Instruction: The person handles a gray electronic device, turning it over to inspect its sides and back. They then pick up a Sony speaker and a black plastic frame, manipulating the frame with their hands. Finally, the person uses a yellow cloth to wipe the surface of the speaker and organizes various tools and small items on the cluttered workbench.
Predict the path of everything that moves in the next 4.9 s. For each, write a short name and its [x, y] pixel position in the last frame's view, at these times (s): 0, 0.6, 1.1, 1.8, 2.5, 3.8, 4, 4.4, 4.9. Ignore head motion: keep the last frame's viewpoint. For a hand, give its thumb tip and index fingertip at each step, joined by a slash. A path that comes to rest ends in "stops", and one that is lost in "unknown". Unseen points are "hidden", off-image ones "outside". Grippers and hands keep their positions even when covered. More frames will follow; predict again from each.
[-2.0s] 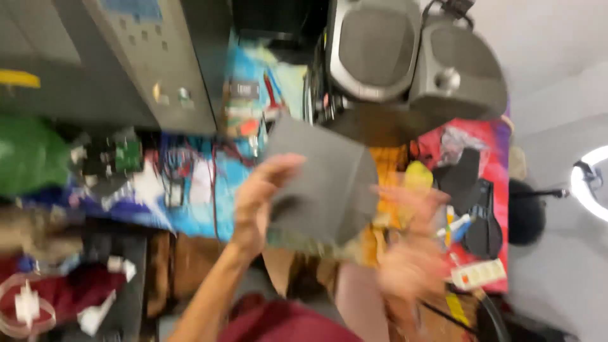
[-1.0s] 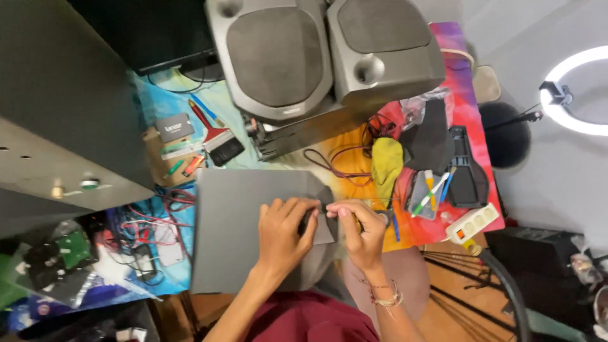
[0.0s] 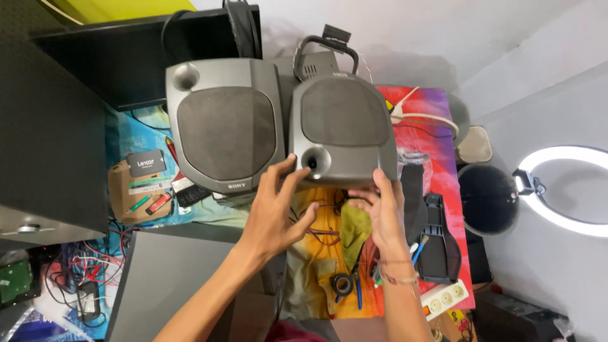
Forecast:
gray boxy speaker cabinet: [195, 285] [190, 302] [189, 297] [196, 291] [191, 284] [215, 270] [220, 263] [224, 259] [224, 260]
left hand: [315, 206]/[309, 171] [110, 303]/[95, 279] [105, 261]/[116, 250] [127, 230]/[129, 228] [130, 228]/[132, 231] [160, 313]/[158, 312] [167, 308]/[166, 309] [173, 302]/[173, 305] [172, 306]/[171, 306]
right hand: [378, 174]/[376, 173] [264, 268]/[260, 251] [207, 308]/[227, 268] [143, 303]/[150, 268] [139, 298]/[151, 262] [137, 301]/[149, 269] stops

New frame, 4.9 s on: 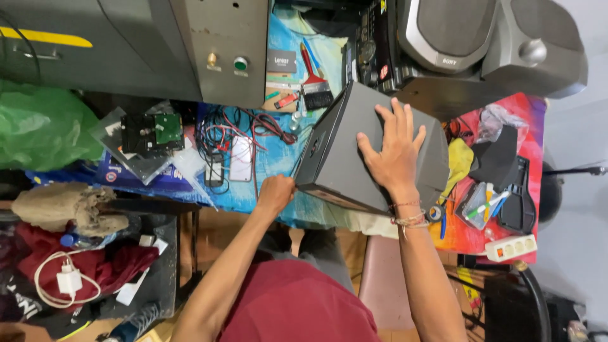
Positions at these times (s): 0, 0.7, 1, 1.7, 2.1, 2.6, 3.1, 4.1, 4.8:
gray boxy speaker cabinet: [369, 152] [373, 152] [377, 152] [388, 154] [401, 157] [398, 156] [407, 159] [384, 161] [408, 176]
left hand: [291, 193]/[289, 193] [305, 184]/[310, 176] [312, 187]/[318, 192] [323, 187]/[316, 179] [342, 174]/[342, 169] [451, 192]/[431, 149] [381, 159]/[372, 137] [307, 143]/[305, 140] [325, 158]/[327, 158]
right hand: [360, 135]/[377, 109] [362, 137]/[378, 111] [364, 136]/[380, 111] [370, 143]/[385, 119] [467, 161]/[465, 152] [449, 178]/[436, 172] [465, 144]/[464, 128] [358, 107]/[367, 102] [478, 139]/[478, 131]

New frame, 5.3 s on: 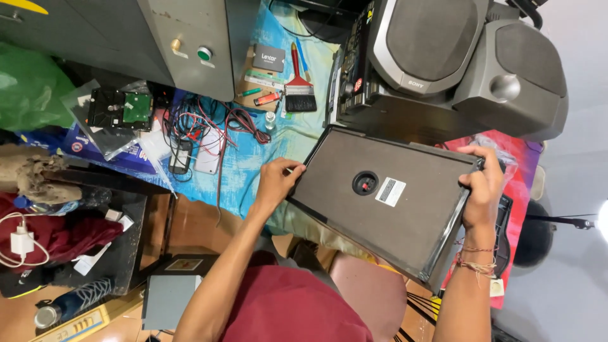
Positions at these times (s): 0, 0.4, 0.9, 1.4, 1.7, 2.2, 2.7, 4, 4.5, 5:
gray boxy speaker cabinet: [382, 201] [380, 201] [362, 209] [348, 205] [347, 203] [350, 205] [363, 209] [378, 218] [370, 212] [368, 217]
left hand: [303, 165]/[303, 165] [300, 167]/[301, 163] [295, 160]/[296, 156] [297, 141]/[297, 139] [299, 142]/[297, 140] [301, 142]/[298, 139] [307, 135]/[309, 136] [296, 189]/[293, 192] [294, 191]/[290, 187] [283, 207]/[285, 192]
right hand: [466, 179]/[461, 154] [456, 176]/[455, 152] [426, 178]/[425, 150] [402, 172]/[403, 144] [400, 171]/[402, 143] [413, 178]/[415, 151] [439, 190]/[438, 161] [456, 193]/[452, 170] [445, 186]/[442, 164] [444, 184]/[442, 161]

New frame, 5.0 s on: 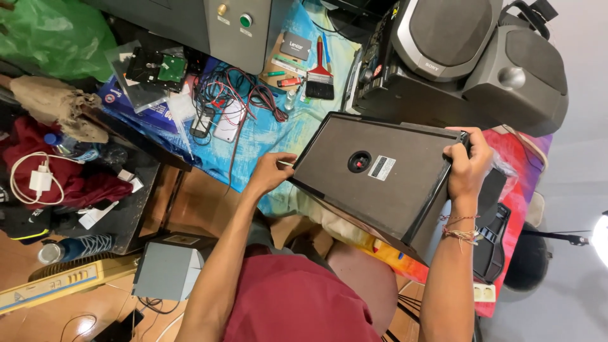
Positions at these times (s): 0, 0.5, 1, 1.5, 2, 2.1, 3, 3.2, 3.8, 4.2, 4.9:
gray boxy speaker cabinet: [373, 182] [379, 185] [383, 189] [374, 185] [368, 165] [359, 159] [356, 133] [354, 135] [320, 127] [327, 134] [323, 134]
left hand: [293, 170]/[297, 158] [284, 170]/[288, 163] [288, 192]/[288, 178] [279, 184]/[279, 175] [320, 146]/[319, 128] [335, 150]/[335, 128] [287, 101]/[301, 100] [280, 97]/[305, 101] [283, 27]/[311, 56] [298, 46]/[310, 68] [403, 112]/[411, 53]
right hand: [448, 150]/[448, 131] [453, 153]/[452, 135] [461, 157]/[458, 141] [440, 137]/[442, 127] [389, 104]/[400, 93] [374, 95]/[386, 86] [421, 116]/[412, 114] [416, 121]/[405, 124] [390, 161]/[375, 152] [389, 173]/[379, 160] [493, 176]/[473, 130]

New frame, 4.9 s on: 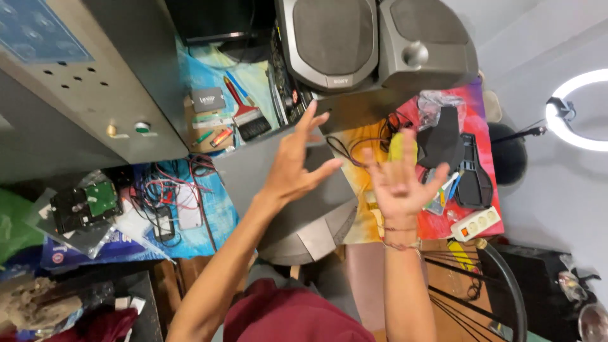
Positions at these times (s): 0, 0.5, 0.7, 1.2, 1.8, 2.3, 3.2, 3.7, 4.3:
gray Sony speaker with front grille: [427, 40] [427, 40] [427, 40] [427, 52] [426, 89] [433, 143] [342, 172] [297, 180] [278, 169]
left hand: [341, 164]/[317, 108] [375, 156]/[369, 151] [401, 149]/[398, 139] [416, 109]/[393, 62] [401, 86]/[388, 82] [416, 100]/[403, 107] [306, 193]/[312, 221] [268, 238]/[298, 275] [343, 204]/[340, 237]
right hand: [449, 169]/[410, 132] [401, 152]/[390, 149] [452, 107]/[426, 110] [469, 87]/[442, 94] [467, 124]/[451, 119] [490, 149]/[466, 139] [410, 121]/[385, 109] [306, 123]/[287, 120] [370, 110]/[359, 108]

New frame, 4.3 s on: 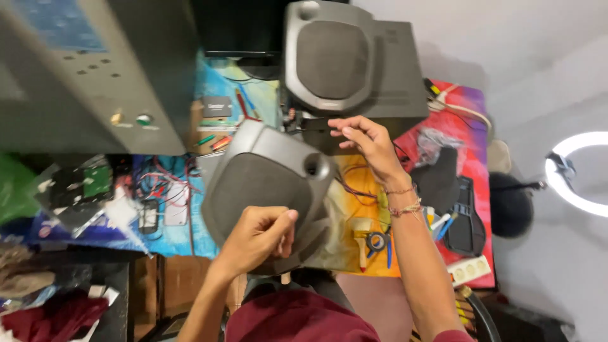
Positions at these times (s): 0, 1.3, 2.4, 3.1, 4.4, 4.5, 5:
black plastic loop antenna frame with wire: hidden hidden hidden outside [522, 1] outside [500, 55]
left hand: [295, 214]/[287, 246] [474, 138]/[465, 141] [458, 86]/[460, 111] [467, 172]/[464, 189] [452, 185]/[450, 198] [454, 176]/[457, 178] [443, 148]/[453, 154]
right hand: [343, 131]/[334, 127] [421, 96]/[409, 98] [495, 91]/[488, 108] [447, 113]/[441, 119] [457, 122]/[449, 125] [468, 124]/[463, 129] [443, 179]/[426, 180]

